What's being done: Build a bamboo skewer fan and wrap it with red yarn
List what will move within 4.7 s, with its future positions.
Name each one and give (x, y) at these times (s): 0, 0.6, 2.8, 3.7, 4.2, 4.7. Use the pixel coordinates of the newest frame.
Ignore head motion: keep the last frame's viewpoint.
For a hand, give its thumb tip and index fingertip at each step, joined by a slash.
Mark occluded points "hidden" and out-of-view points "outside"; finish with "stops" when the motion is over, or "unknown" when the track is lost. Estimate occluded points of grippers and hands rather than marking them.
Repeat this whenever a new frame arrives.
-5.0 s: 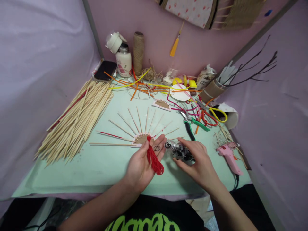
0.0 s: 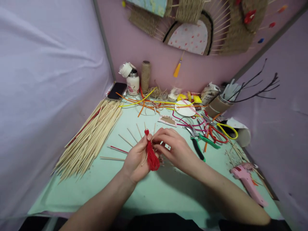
red yarn bundle: (152, 155) (139, 160) (150, 163) (166, 159) (156, 170) (158, 165)
black rubber band: hidden hidden outside (165, 160) (168, 161) (167, 164)
left hand: (149, 134)/(149, 139) (136, 141)/(137, 143) (151, 144)/(151, 151) (163, 160)/(161, 169) (165, 159)/(163, 161) (165, 159)/(165, 160)
right hand: (155, 144)/(151, 144) (150, 119)/(150, 119) (194, 227)/(193, 224) (162, 163)/(161, 161) (164, 162)/(164, 164) (164, 166)/(165, 167)

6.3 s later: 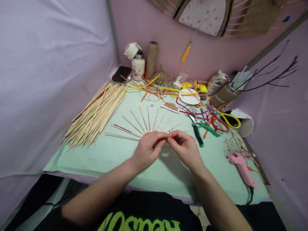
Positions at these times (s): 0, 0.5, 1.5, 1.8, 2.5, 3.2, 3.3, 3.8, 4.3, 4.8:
red yarn bundle: (161, 141) (158, 139) (162, 140) (157, 145) (151, 144) (155, 148) (155, 149) (155, 145) (162, 139) (164, 149)
left hand: (164, 140)/(170, 139) (164, 139)/(167, 135) (165, 135)/(162, 136) (166, 136)/(162, 138) (159, 143)/(158, 136) (165, 139)/(160, 139) (165, 142)/(161, 141) (163, 133)/(162, 134) (163, 137)/(164, 138) (170, 143)/(166, 145)
right hand: (167, 138)/(166, 139) (167, 137)/(167, 139) (170, 138)/(165, 137) (169, 140)/(164, 141) (173, 155)/(182, 156) (172, 133)/(172, 121) (172, 131)/(170, 122) (161, 139)/(165, 124) (161, 137)/(163, 129) (170, 133)/(167, 129)

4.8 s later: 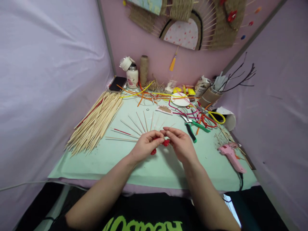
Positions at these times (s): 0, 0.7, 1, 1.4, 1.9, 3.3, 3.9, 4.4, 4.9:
red yarn bundle: (161, 145) (159, 144) (162, 139) (165, 148) (167, 150) (166, 147) (165, 153) (160, 139) (159, 143)
left hand: (166, 139)/(163, 141) (164, 131)/(162, 136) (165, 137)/(163, 139) (165, 144)/(166, 149) (166, 148)/(167, 150) (172, 138)/(170, 139) (174, 150)/(171, 152) (168, 131)/(165, 132) (167, 134)/(167, 137)
right hand: (165, 131)/(162, 128) (164, 136)/(165, 128) (164, 139)/(162, 132) (161, 143)/(158, 140) (165, 140)/(162, 138) (173, 140)/(173, 133) (169, 153)/(172, 152) (167, 134)/(168, 123) (169, 134)/(169, 134)

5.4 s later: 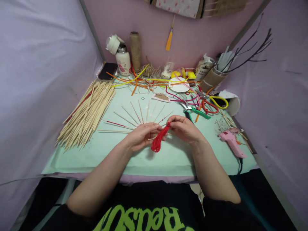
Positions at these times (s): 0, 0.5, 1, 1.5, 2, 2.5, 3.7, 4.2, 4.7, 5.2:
red yarn bundle: (159, 138) (164, 130) (161, 120) (167, 122) (165, 121) (166, 124) (164, 130) (158, 128) (152, 123) (147, 118)
scissors with red and yellow handles: (210, 102) (210, 102) (210, 102) (210, 102) (210, 102) (210, 102) (210, 102) (211, 96) (212, 98) (196, 118)
left hand: (162, 125)/(162, 130) (162, 129)/(159, 133) (157, 122)/(155, 125) (155, 121)/(151, 124) (157, 123)/(151, 121) (163, 129)/(159, 128) (161, 125)/(161, 126) (156, 120)/(156, 120) (147, 116)/(150, 116) (143, 111)/(143, 113)
right hand: (169, 124)/(169, 124) (174, 117)/(172, 114) (165, 120)/(166, 120) (172, 116)/(173, 113) (173, 114)/(170, 115) (162, 126)/(164, 116) (167, 114)/(165, 124) (204, 100)/(204, 97) (213, 106)/(217, 104) unknown

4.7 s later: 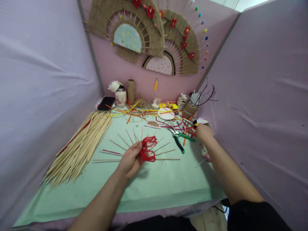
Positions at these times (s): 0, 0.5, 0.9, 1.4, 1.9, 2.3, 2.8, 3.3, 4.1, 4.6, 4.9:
red yarn bundle: (148, 149) (144, 145) (144, 146) (146, 150) (145, 151) (143, 152) (139, 152) (143, 155) (147, 164) (141, 155) (130, 147)
scissors with red and yellow handles: (193, 124) (184, 142) (165, 175) (164, 164) (163, 168) (166, 168) (160, 180) (161, 178) (167, 170) (172, 169) (156, 186)
left hand: (144, 143)/(146, 143) (140, 138)/(140, 141) (141, 140)/(141, 141) (143, 141)/(143, 144) (143, 141)/(140, 146) (138, 139)/(139, 144) (136, 137)/(131, 147) (142, 142)/(140, 147) (151, 153)/(144, 160) (139, 141)/(136, 148) (125, 134)/(122, 147)

